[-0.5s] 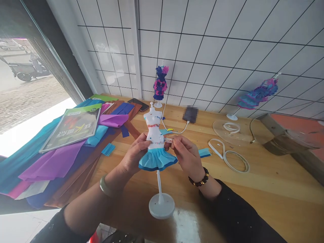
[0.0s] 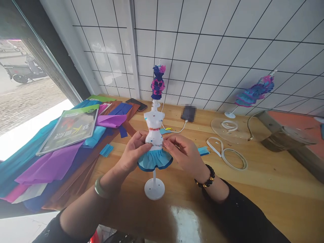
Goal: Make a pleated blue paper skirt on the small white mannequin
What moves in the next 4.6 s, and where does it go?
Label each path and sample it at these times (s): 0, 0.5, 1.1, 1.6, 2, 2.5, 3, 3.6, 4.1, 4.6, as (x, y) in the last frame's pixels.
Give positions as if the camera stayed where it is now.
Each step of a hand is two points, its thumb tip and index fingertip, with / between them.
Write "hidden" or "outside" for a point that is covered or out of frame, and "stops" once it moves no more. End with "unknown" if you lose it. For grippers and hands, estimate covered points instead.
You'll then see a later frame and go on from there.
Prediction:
small white mannequin with light blue skirt: (154, 149) (155, 151) (145, 145) (157, 153) (153, 157) (149, 159) (145, 156) (147, 152) stops
small strip of tape backing: (164, 140) (166, 144) (162, 139) (167, 152) (157, 154) (155, 156) (165, 163) (219, 136) (205, 127) (200, 126)
left hand: (152, 144)/(151, 137) (147, 142)/(153, 137) (140, 134)/(148, 135) (149, 144)/(158, 134) (149, 144)/(161, 134) (148, 137)/(156, 140) (140, 134)/(153, 135) (143, 132)/(152, 130) stops
right hand: (165, 142)/(165, 148) (171, 142)/(171, 150) (182, 128)/(170, 138) (165, 148)/(164, 152) (157, 155)/(160, 157) (156, 158)/(159, 165) (164, 159)/(170, 167) (215, 133)/(215, 136) (205, 130)/(201, 126) (204, 133)/(197, 130)

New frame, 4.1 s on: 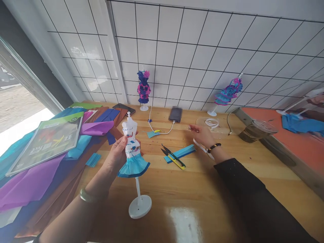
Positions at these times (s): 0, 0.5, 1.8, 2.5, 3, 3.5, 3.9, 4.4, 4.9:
small white mannequin with light blue skirt: (133, 156) (133, 157) (133, 157) (133, 154) (134, 158) (134, 153) (132, 153) (133, 160) (139, 168)
left hand: (128, 137)/(137, 133) (129, 138)/(137, 135) (128, 138)/(136, 135) (126, 135)/(134, 136) (129, 140)/(133, 138) (124, 135)/(131, 132) (123, 135)/(131, 132) (127, 138)/(139, 136) (135, 146)/(145, 147)
right hand: (190, 130)/(187, 126) (190, 132)/(184, 130) (142, 149)/(136, 148) (152, 148)/(148, 139) (139, 156)/(135, 142) (153, 140)/(153, 133) (157, 135)/(155, 136) (148, 141)/(145, 150) (141, 148)/(140, 157)

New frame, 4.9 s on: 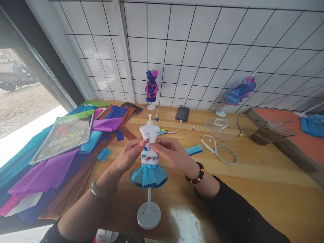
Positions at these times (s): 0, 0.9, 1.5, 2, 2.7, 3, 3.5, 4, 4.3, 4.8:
small white mannequin with light blue skirt: (149, 163) (170, 126) (161, 129) stops
roll of white tape: (226, 154) (226, 154) (226, 154) (226, 154) (226, 154) (226, 154) (222, 148) (221, 135) (204, 144) (194, 148)
left hand: (145, 142)/(154, 144) (140, 131)/(140, 128) (134, 128)/(139, 132) (149, 141)/(151, 139) (156, 148)/(156, 150) (153, 144)/(152, 152) (164, 160)/(150, 168) (167, 164)/(156, 171) (171, 171)/(166, 164) (163, 157)/(169, 156)
right hand: (151, 144)/(150, 153) (181, 121)/(175, 123) (170, 123)/(164, 128) (169, 122)/(161, 126) (176, 120)/(168, 117) (199, 130)/(194, 134) (213, 146)/(216, 154) (214, 144)/(213, 144) (198, 158)/(196, 158) (190, 161)/(190, 162)

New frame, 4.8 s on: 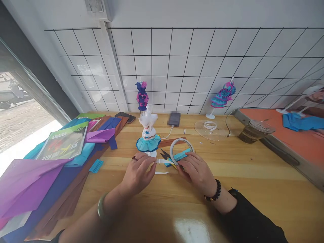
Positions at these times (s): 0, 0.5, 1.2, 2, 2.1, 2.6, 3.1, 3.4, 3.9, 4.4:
roll of white tape: (181, 152) (181, 153) (181, 150) (172, 149) hidden hidden hidden hidden hidden hidden
left hand: (153, 164)/(157, 161) (154, 163)/(158, 160) (153, 161)/(155, 163) (145, 140)/(145, 144) (145, 140)/(145, 143) (146, 139)/(146, 140) (147, 139)/(147, 141) (146, 140)/(147, 140) (146, 139)/(147, 141) (147, 139)/(143, 141)
right hand: (179, 165)/(178, 166) (178, 166)/(178, 167) (178, 161)/(177, 162) (164, 134)/(165, 135) stops

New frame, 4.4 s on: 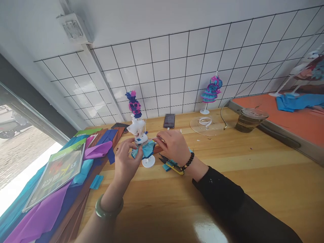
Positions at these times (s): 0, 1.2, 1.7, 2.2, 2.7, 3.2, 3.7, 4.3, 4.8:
small white mannequin with light blue skirt: (142, 143) (138, 149) (139, 157) (140, 163) (142, 177) (145, 177) (150, 162) (153, 146) (150, 147)
roll of white tape: hidden hidden (156, 155) (157, 159) (160, 164) (158, 167) (160, 162) (165, 152) (162, 155)
left hand: (140, 147)/(136, 150) (138, 150)/(134, 141) (136, 156)/(134, 144) (134, 159)/(137, 147) (135, 168)/(137, 155) (142, 174)/(141, 158) (140, 156)/(137, 159) (143, 172)/(146, 177) (145, 153)/(138, 139)
right hand: (155, 139)/(158, 139) (151, 144)/(150, 144) (149, 148)/(147, 150) (147, 152)/(145, 155) (146, 172)/(144, 161) (148, 174)/(146, 164) (153, 160)/(154, 154) (154, 143)/(158, 138) (152, 147)/(156, 143)

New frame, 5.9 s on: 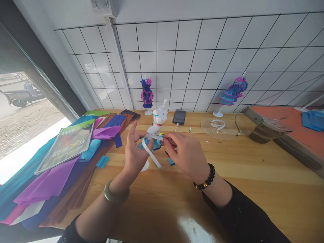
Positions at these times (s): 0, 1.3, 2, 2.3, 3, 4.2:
small white mannequin with light blue skirt: (152, 136) (155, 138) (153, 138) (155, 139) (157, 147) (157, 147)
left hand: (153, 140)/(137, 121) (153, 140)/(141, 125) (152, 139)/(141, 126) (153, 140)/(142, 126) (154, 145)/(151, 129) (153, 141)/(152, 136)
right hand: (166, 140)/(165, 142) (168, 136)/(168, 140) (166, 137)/(170, 142) (165, 136)/(170, 141) (165, 144)/(168, 146) (163, 147)/(165, 152)

